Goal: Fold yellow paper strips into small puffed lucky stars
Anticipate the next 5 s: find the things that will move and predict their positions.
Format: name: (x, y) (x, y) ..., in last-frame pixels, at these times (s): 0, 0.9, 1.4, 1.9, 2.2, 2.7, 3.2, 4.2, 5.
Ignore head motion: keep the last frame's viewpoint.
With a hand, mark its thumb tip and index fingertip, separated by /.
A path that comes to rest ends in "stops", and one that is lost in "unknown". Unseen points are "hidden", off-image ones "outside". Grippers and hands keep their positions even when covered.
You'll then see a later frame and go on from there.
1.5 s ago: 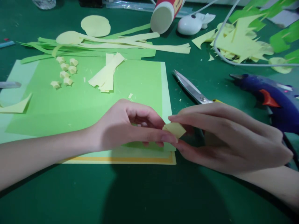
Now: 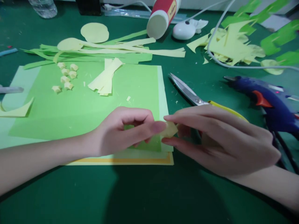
yellow paper lucky star: (169, 129) (170, 130) (170, 129) (167, 129) (167, 131) (167, 133) (165, 131) (160, 125) (168, 129)
left hand: (169, 129)/(147, 144) (168, 128)/(159, 138) (162, 120)/(152, 137) (161, 127)/(153, 139) (152, 131)/(151, 138) (160, 128)/(156, 138) (162, 133)/(156, 135) (165, 125)/(151, 141) (165, 127)/(156, 142)
right hand: (166, 130)/(166, 129) (168, 131)/(167, 128) (164, 132)/(164, 131) (164, 132)/(164, 129) (162, 135)/(165, 129) (157, 140)/(169, 131) (158, 136)/(170, 132) (168, 131)/(162, 125) (174, 129)/(165, 124)

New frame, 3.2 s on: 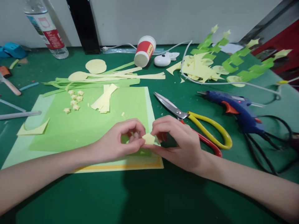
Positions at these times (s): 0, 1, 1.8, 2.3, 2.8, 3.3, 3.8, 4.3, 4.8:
yellow paper lucky star: (149, 139) (145, 134) (149, 136) (150, 139) (151, 133) (151, 137) (151, 139) (151, 142) (151, 144)
left hand: (147, 140)/(143, 142) (147, 134)/(140, 147) (147, 135)/(143, 147) (147, 137)/(145, 142) (145, 139)/(148, 140) (144, 141)/(143, 142) (145, 140)/(139, 144) (143, 138)/(135, 149) (141, 148)/(140, 149)
right hand: (144, 142)/(152, 139) (151, 138)/(145, 134) (153, 136)/(147, 133) (149, 139)/(147, 136) (152, 134)/(151, 131) (150, 137)/(148, 133) (152, 139)/(149, 136) (153, 140)/(147, 138) (152, 142)/(146, 141)

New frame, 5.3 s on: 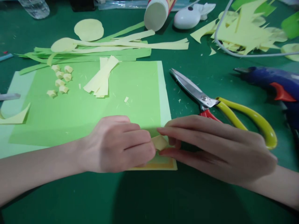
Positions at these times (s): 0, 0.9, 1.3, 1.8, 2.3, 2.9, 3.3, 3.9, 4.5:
yellow paper lucky star: (160, 143) (164, 141) (164, 146) (158, 136) (162, 136) (161, 139) (159, 144) (163, 140) (164, 143)
left hand: (153, 148)/(141, 151) (162, 145)/(149, 140) (152, 145)/(147, 146) (155, 139)/(143, 146) (159, 144)/(144, 142) (156, 140)/(146, 143) (152, 145)/(141, 151) (160, 144)/(147, 139) (153, 141)/(147, 142)
right hand: (166, 145)/(159, 137) (171, 142)/(159, 136) (176, 147)/(156, 142) (168, 140)/(162, 136) (171, 138)/(161, 135) (167, 138)/(153, 134) (166, 142)/(159, 137) (166, 140)/(160, 137) (172, 139)/(160, 140)

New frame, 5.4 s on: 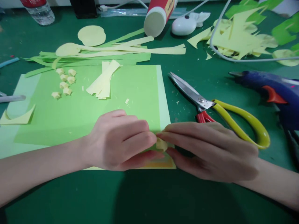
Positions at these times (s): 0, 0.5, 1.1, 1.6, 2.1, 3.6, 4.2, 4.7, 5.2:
yellow paper lucky star: (162, 144) (162, 151) (165, 161) (162, 146) (159, 149) (159, 148) (159, 159) (153, 126) (84, 81)
left hand: (161, 152)/(146, 145) (152, 146)/(150, 151) (149, 142)/(153, 155) (158, 145)/(150, 146) (156, 149)/(144, 149) (160, 151)/(144, 149) (154, 155)/(150, 159) (156, 136)/(157, 131) (79, 77)/(78, 75)
right hand: (169, 142)/(159, 140) (172, 152)/(160, 151) (180, 156)/(171, 161) (174, 150)/(172, 152) (174, 154)/(168, 157) (154, 140)/(176, 157) (153, 153)/(172, 163) (158, 123)/(162, 140) (152, 123)/(150, 138)

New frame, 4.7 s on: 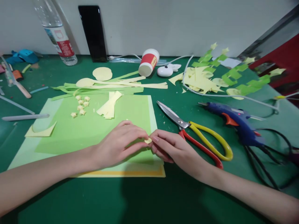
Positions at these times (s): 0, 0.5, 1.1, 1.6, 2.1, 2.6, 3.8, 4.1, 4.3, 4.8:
yellow paper lucky star: (148, 141) (96, 104) (94, 108) stops
long yellow paper strip: hidden hidden (116, 83) (116, 81) (172, 94) hidden (167, 90) (174, 90) (173, 101) (196, 101)
left hand: (149, 146)/(150, 143) (97, 104)/(95, 101) (100, 84)/(97, 83) (97, 74)/(96, 76) (167, 90)/(163, 94) unknown
right hand: (150, 137)/(153, 150) (146, 137)/(146, 149) (147, 139)/(146, 152) (147, 140)/(146, 152) (175, 104)/(167, 103) unknown

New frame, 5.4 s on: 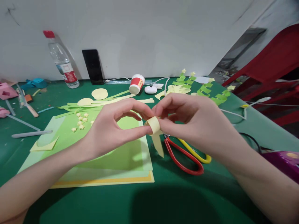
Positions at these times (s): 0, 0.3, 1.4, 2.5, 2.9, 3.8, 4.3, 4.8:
long yellow paper strip: (154, 126) (150, 125) (159, 127) (153, 128) (154, 123) (152, 120) (153, 119) (147, 126)
left hand: (153, 129)/(157, 121) (151, 125)/(155, 119) (153, 129)/(159, 121) (158, 138)/(161, 115) (153, 125)/(155, 111) (148, 119)/(149, 114) (145, 116)/(147, 112) (149, 114)/(154, 119)
right hand: (152, 122)/(156, 122) (151, 125)/(159, 126) (155, 122)/(162, 125) (154, 125)/(159, 106) (152, 128)/(162, 131) (161, 124)/(167, 130) (169, 125)/(179, 133) (155, 127)/(157, 134)

